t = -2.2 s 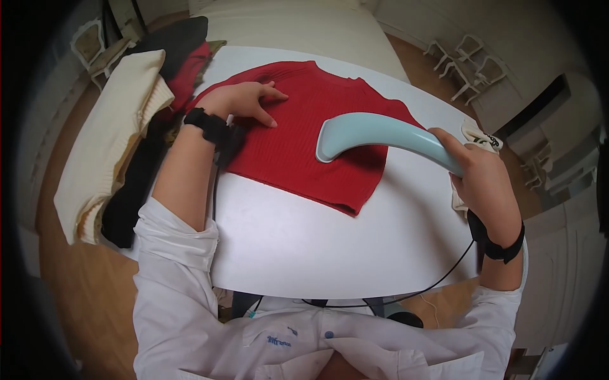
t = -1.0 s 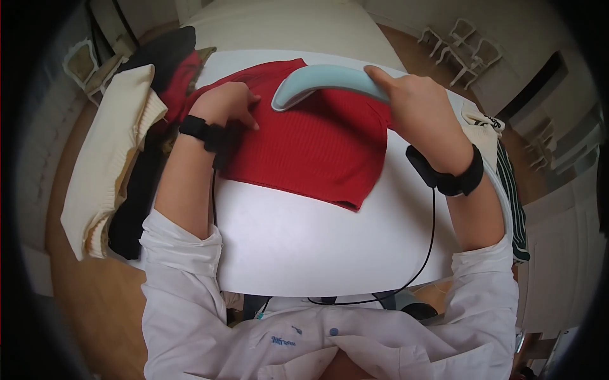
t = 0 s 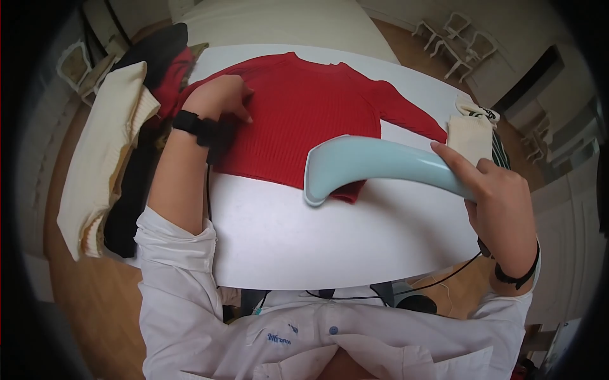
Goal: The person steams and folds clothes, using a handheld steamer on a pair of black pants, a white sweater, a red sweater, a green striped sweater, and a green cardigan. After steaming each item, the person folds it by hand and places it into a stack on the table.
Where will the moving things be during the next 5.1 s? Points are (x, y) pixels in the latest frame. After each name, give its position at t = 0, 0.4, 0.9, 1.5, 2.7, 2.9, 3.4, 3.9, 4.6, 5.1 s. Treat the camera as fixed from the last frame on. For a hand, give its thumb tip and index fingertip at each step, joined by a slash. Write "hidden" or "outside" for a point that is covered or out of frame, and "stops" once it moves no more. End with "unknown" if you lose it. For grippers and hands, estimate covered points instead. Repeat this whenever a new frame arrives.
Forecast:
light blue handheld steamer: (385, 160) (399, 109) (428, 202) (412, 83) (463, 128) (431, 102) (398, 76) (467, 137) (438, 79) (438, 86)
red ribbed sweater: (301, 122) (301, 122) (301, 122) (301, 122) (301, 122) (301, 122) (301, 122) (301, 122) (260, 98) (263, 100)
left hand: (243, 123)/(248, 92) (243, 124)/(247, 94) (271, 130)/(280, 106) (341, 184)/(355, 154) (341, 185)/(355, 153) (339, 185)/(354, 153) (339, 186)/(354, 153) (338, 184)/(354, 153) (247, 130)/(247, 127) (323, 145)/(322, 134)
right hand: (474, 191)/(443, 147) (468, 146)/(444, 112) (501, 232)/(486, 189) (455, 112)/(445, 87) (503, 173)/(496, 140) (478, 145)/(468, 112) (451, 106)/(432, 77) (506, 183)/(500, 149) (438, 130)/(435, 126) (435, 135)/(433, 131)

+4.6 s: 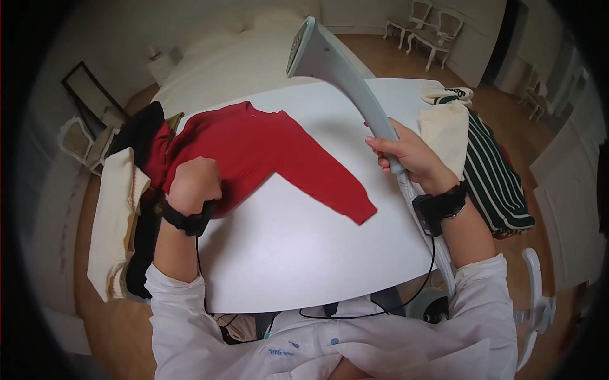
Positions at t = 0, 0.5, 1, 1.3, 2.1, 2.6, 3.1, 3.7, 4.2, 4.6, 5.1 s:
light blue handheld steamer: (354, 87) (364, 92) (333, 124) (328, 131) (196, 129) (220, 129) (211, 130) (290, 121) (352, 78) (382, 98) (392, 77)
red ribbed sweater: (233, 152) (232, 155) (287, 199) (285, 198) (295, 205) (295, 205) (295, 205) (295, 205) (290, 196) (265, 174) (262, 175)
left hand: (216, 186)/(215, 184) (274, 184)/(272, 176) (225, 148)/(220, 134) (224, 163)/(212, 150) (287, 226)/(286, 171) (287, 225)/(285, 170) (285, 225)/(285, 169) (285, 221)/(285, 168) (262, 197)/(275, 167) (232, 173)/(246, 152) (324, 250)/(336, 189)
right hand: (367, 139)/(371, 134) (374, 142)/(378, 138) (388, 165)/(378, 127) (393, 164)/(367, 123) (236, 131)/(210, 111) (272, 126)/(239, 111) (263, 132)/(235, 110) (353, 146)/(319, 110) (371, 120)/(368, 114) (381, 129)/(382, 120) (393, 127)/(397, 125)

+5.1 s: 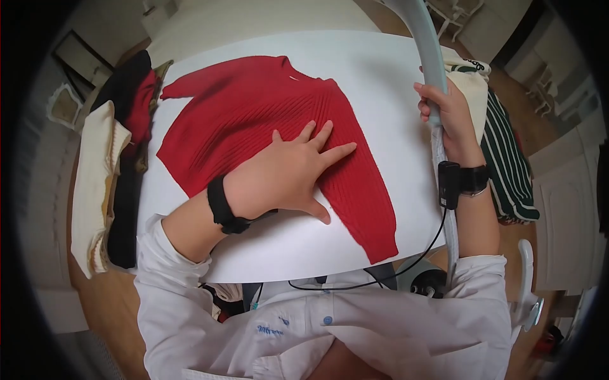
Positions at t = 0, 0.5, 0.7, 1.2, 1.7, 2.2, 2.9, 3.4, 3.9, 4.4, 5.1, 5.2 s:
light blue handheld steamer: (422, 30) (430, 29) (441, 29) (490, 42) (484, 42) (472, 36) (464, 45) (464, 47) (454, 31) (375, 27) (312, 79) (283, 65)
red ribbed sweater: (257, 123) (261, 125) (256, 131) (335, 36) (299, 138) (295, 134) (289, 130) stops
left hand: (325, 214)/(344, 145) (330, 106)/(305, 75) (306, 102)/(301, 79) outside (269, 46)/(259, 23) (301, 152)/(313, 123) (195, 107)/(193, 82) (394, 139)/(396, 117) (391, 120)/(388, 93) (288, 183)/(304, 133) (241, 141)/(222, 87) (239, 140)/(212, 84)
right hand: (417, 84)/(420, 83) (424, 83)/(428, 83) (431, 81)/(434, 80) (466, 71)/(469, 73) (463, 71)/(465, 73) (454, 72)/(455, 74) (445, 74)/(448, 75) (445, 74)/(446, 73) (437, 77)/(441, 71) (404, 91)/(415, 53) (383, 126)/(354, 77) (350, 108)/(320, 64)

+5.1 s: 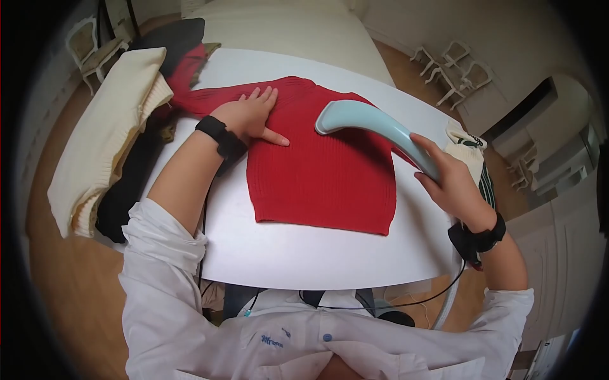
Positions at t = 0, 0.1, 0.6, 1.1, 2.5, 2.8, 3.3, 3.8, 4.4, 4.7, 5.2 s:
light blue handheld steamer: (381, 123) (359, 102) (323, 81) (340, 110) (314, 149) (350, 188) (328, 182) (386, 194) (368, 132) (348, 110) (378, 160)
left hand: (284, 151)/(276, 93) (283, 149)/(268, 86) (259, 121)/(258, 80) (245, 92)/(252, 77) (262, 111)/(271, 98) (268, 122)/(272, 100) (264, 143)/(277, 100) (257, 131)/(268, 105) (255, 128)/(270, 106) (252, 125)/(267, 104) (253, 128)/(266, 119)
right hand: (420, 176)/(415, 135) (398, 155)/(390, 114) (370, 130)/(351, 89) (394, 163)/(370, 115) (389, 192)/(351, 150) (430, 222)/(398, 191) (405, 214)/(371, 186) (455, 233)/(437, 203) (418, 183)/(404, 141) (396, 157)/(375, 116) (440, 201)/(416, 166)

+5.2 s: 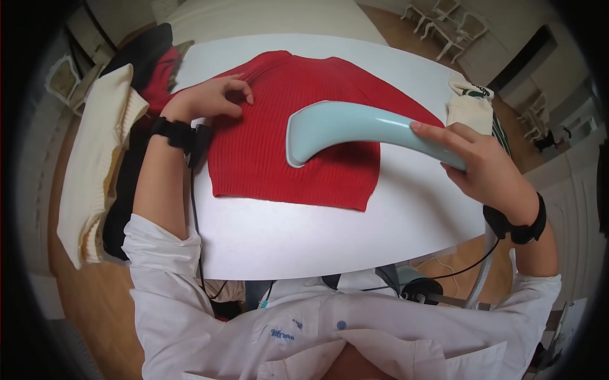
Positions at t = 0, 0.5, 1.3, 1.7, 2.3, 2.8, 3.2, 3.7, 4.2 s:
light blue handheld steamer: (371, 124) (322, 136) (359, 153) (378, 161) (408, 104) (422, 118) (378, 174) (386, 85) (396, 128)
left hand: (235, 116)/(248, 104) (241, 125)/(247, 106) (243, 126)/(248, 106) (242, 125)/(248, 105) (239, 121)/(248, 103) (217, 102)/(229, 88) (272, 140)/(290, 107) (265, 133)/(278, 91) (262, 112)/(277, 98)
right hand: (451, 162)/(415, 124) (400, 168)/(358, 136) (427, 181)/(391, 158) (455, 192)/(424, 165) (459, 158)/(441, 115) (476, 172)/(457, 128) (456, 195)/(429, 170) (434, 139)/(416, 93) (456, 175)/(433, 131)

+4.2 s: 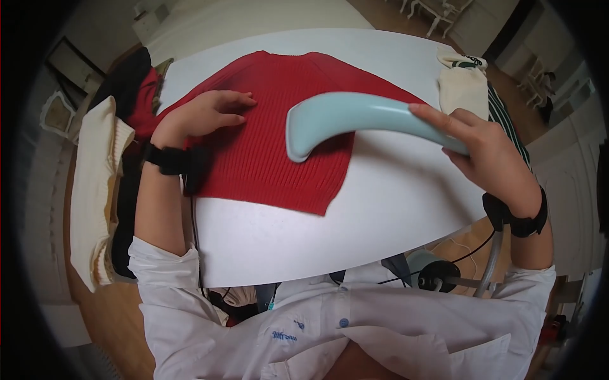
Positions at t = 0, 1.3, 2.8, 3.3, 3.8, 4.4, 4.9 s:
light blue handheld steamer: (373, 113) (415, 112) (384, 85) (456, 134) (328, 56) (405, 100) (456, 138)
left hand: (240, 118)/(254, 102) (239, 124)/(226, 115) (266, 141)/(280, 114) unknown
right hand: (449, 155)/(412, 111) (476, 159)/(455, 118) (442, 135)/(416, 88) (508, 186)/(495, 142) (389, 96)/(357, 54) (469, 151)/(444, 104) (509, 191)/(498, 148)

